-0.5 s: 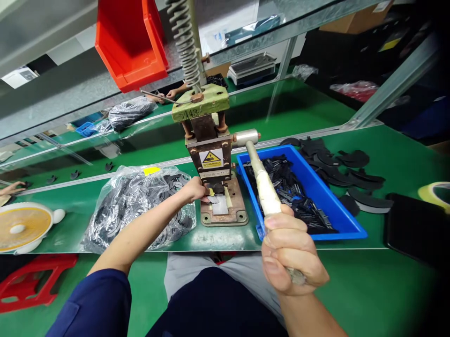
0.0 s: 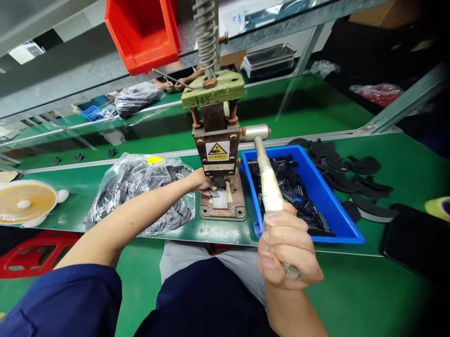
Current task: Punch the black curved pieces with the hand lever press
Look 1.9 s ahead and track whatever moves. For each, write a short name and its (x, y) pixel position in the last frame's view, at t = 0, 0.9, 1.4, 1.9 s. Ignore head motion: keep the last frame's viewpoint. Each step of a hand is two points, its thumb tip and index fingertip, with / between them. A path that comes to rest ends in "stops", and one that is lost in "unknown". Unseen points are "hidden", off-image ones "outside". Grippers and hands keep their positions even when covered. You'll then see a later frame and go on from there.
tape-wrapped press lever handle: hidden (374, 99) (398, 117) (398, 117)
black curved piece: (212, 187) (211, 186) (207, 205) (218, 226)
left hand: (214, 189)/(215, 182) (210, 189)/(205, 183) (197, 209)/(203, 204) (197, 221)/(208, 227)

